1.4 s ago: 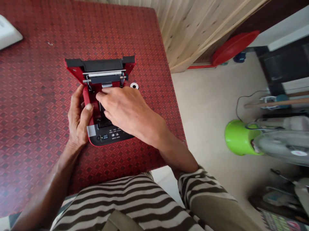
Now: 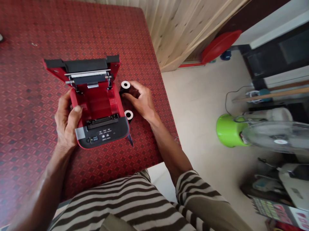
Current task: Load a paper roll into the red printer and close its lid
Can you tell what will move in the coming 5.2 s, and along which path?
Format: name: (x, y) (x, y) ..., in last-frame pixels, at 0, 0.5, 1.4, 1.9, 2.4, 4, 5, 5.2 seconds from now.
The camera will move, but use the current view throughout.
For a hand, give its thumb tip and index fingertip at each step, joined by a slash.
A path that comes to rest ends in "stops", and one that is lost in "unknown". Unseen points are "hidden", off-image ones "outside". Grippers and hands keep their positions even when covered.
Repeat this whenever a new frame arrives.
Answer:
red and black printer lid: (84, 70) (84, 70) (84, 70) (84, 70) (84, 70) (96, 92) (96, 100) (96, 100)
black-wrapped paper roll: (125, 88) (96, 116) (92, 115) (94, 112) (95, 111) hidden hidden hidden
right hand: (122, 94)/(122, 87) (106, 115)/(98, 113) (99, 110)/(88, 113) (105, 133)/(94, 130) (107, 136)/(97, 132) (100, 136)/(99, 134) (125, 123)/(121, 113) (126, 123)/(121, 113)

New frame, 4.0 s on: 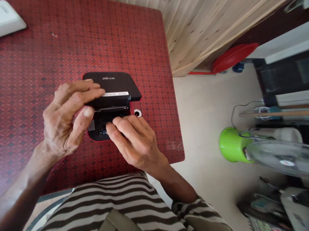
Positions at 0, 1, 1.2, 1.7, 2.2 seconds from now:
red and black printer lid: (111, 86) (109, 94) stops
left hand: (90, 110)/(105, 93) (66, 109)/(78, 101) (85, 104)/(81, 100) (90, 120)/(86, 111) (92, 122)/(87, 113)
right hand: (111, 130)/(109, 127) (136, 120)/(133, 109) (137, 120)/(133, 109) (138, 120)/(135, 107) (142, 121)/(143, 106)

